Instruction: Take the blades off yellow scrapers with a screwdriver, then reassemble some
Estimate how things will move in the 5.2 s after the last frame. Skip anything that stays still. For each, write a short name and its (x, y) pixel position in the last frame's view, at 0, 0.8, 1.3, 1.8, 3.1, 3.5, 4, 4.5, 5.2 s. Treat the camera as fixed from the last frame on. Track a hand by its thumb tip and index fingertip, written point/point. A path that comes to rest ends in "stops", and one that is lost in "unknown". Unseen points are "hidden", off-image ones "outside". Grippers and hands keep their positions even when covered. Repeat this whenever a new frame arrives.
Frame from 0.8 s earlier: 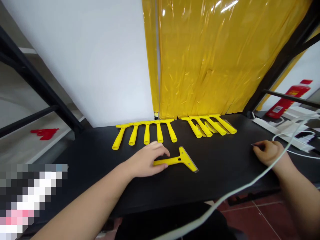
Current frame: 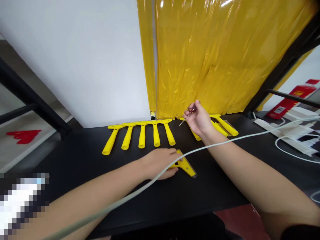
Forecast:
yellow scraper handle: (176, 164) (172, 164) (171, 164) (171, 164) (171, 163) (171, 163) (170, 164) stops
small screwdriver: (188, 116) (185, 140) (184, 142) (181, 142) (191, 143) (188, 151) (188, 154) (187, 152) (187, 149)
metal scraper blade: (190, 165) (186, 164) (185, 164) (185, 163) (186, 163) (188, 169) (188, 168) (190, 173) (189, 172)
left hand: (177, 170)/(182, 164) (172, 169)/(179, 168) stops
right hand: (199, 96)/(192, 108) (184, 132)/(185, 140) (181, 137)/(182, 141) (177, 139)/(178, 143) (192, 121)/(191, 135) (186, 136)/(189, 145) (187, 155)/(191, 152) (191, 151)/(191, 153) (186, 134)/(185, 146)

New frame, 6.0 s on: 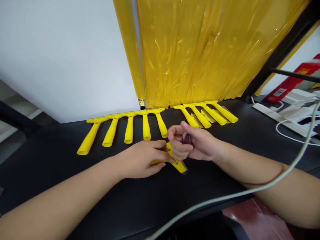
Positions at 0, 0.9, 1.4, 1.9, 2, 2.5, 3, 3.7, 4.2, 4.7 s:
yellow scraper handle: (161, 161) (161, 160) (160, 160) (161, 158) (161, 158) (161, 150) (162, 149) (138, 127) (138, 129) (138, 130)
small screwdriver: (185, 144) (183, 146) (179, 145) (187, 134) (189, 127) (181, 129) (178, 130) (180, 145) (178, 152) (182, 151)
yellow blade clamp plate: hidden hidden hidden hidden hidden (173, 161) (173, 161) (173, 160) (171, 158) (172, 154)
metal scraper blade: (185, 168) (185, 168) (183, 164) (180, 158) (180, 159) (182, 166) (182, 166) (182, 166) (177, 161) (184, 162)
left hand: (163, 165)/(177, 165) (162, 165)/(173, 163) (162, 165)/(174, 162) (162, 164)/(173, 157) (162, 162)/(172, 155) (162, 151)/(173, 147) (162, 152)/(171, 151) (140, 131)/(146, 125) stops
right hand: (180, 123)/(175, 142) (182, 130)/(180, 142) (177, 133)/(179, 136) (186, 111)/(183, 124) (179, 116)/(181, 122) (168, 141)/(168, 133) (168, 142)/(167, 131) (172, 154)/(171, 152) (173, 166)/(176, 159) (176, 164)/(180, 156)

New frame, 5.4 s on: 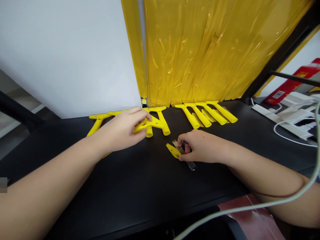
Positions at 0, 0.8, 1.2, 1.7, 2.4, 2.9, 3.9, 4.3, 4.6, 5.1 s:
yellow scraper handle: (141, 127) (141, 126) (141, 127) (141, 128) (142, 129) (145, 140) (151, 140) (142, 142) stops
small screwdriver: (185, 147) (188, 139) (184, 141) (182, 146) (180, 147) (182, 135) (182, 135) (183, 135) hidden hidden
yellow blade clamp plate: (174, 152) (180, 154) (180, 154) (176, 154) (175, 152) (180, 150) (181, 150) (179, 148) (178, 147) (178, 144)
metal scraper blade: (187, 159) (187, 148) (178, 146) (174, 149) (175, 146) (186, 153) (187, 153) (186, 153) (184, 148) (181, 139)
left hand: (145, 129)/(150, 123) (145, 130)/(149, 124) (145, 129)/(150, 124) (146, 130)/(151, 125) (147, 132)/(153, 127) (151, 144)/(159, 141) (156, 144)/(164, 142) (148, 142)/(155, 139) stops
right hand: (182, 160)/(182, 152) (189, 148)/(185, 146) (185, 150)/(183, 149) (180, 155)/(179, 154) (178, 158)/(176, 154) (173, 141)/(175, 140) (171, 141)/(171, 142) (177, 142)/(175, 142) (185, 151)/(183, 153) (182, 157)/(180, 157)

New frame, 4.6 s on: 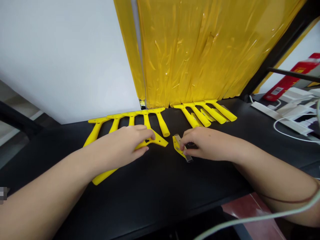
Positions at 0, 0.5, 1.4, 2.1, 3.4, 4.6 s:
yellow scraper handle: (141, 145) (142, 145) (141, 144) (138, 139) (152, 139) (175, 119)
yellow blade clamp plate: (178, 148) (178, 145) (183, 122) (186, 122) stops
metal scraper blade: (184, 149) (181, 140) (186, 121) hidden (192, 125) (192, 125)
left hand: (147, 146)/(155, 142) (147, 146)/(154, 143) (147, 146)/(154, 142) (145, 141)/(149, 136) (150, 132)/(151, 123) (160, 157)/(162, 157)
right hand: (185, 152)/(183, 154) (183, 158)/(181, 158) (183, 134)/(183, 129) (179, 138)/(176, 132) (162, 175)/(155, 171) (178, 134)/(173, 129)

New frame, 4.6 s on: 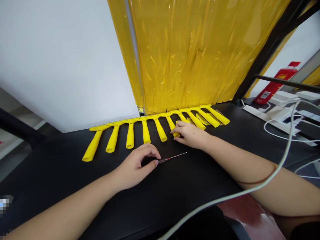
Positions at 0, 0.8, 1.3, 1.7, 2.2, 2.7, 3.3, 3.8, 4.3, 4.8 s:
left hand: (158, 161)/(160, 160) (157, 164)/(161, 164) (157, 164)/(160, 164) (157, 164)/(161, 165) stops
right hand: (175, 138)/(171, 134) (193, 122)/(189, 121) (192, 136)/(185, 132) (187, 136)/(184, 130) (189, 136)/(184, 133) (189, 137)/(183, 136) (188, 137)/(186, 137) (189, 135)/(183, 130) (189, 135)/(182, 132) (185, 135)/(183, 133)

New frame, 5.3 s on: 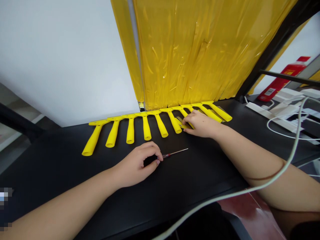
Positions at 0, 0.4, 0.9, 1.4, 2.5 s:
metal scraper blade: (183, 123) (185, 122) (186, 124) (186, 126) (186, 129)
left hand: (158, 161)/(162, 162) (158, 162)/(162, 163) (158, 161)/(162, 163) (158, 161)/(162, 163) (154, 154)/(158, 154)
right hand: (185, 130)/(184, 128) (189, 129)/(178, 123) (191, 129)/(179, 126) (188, 130)/(180, 126) (196, 111)/(193, 110)

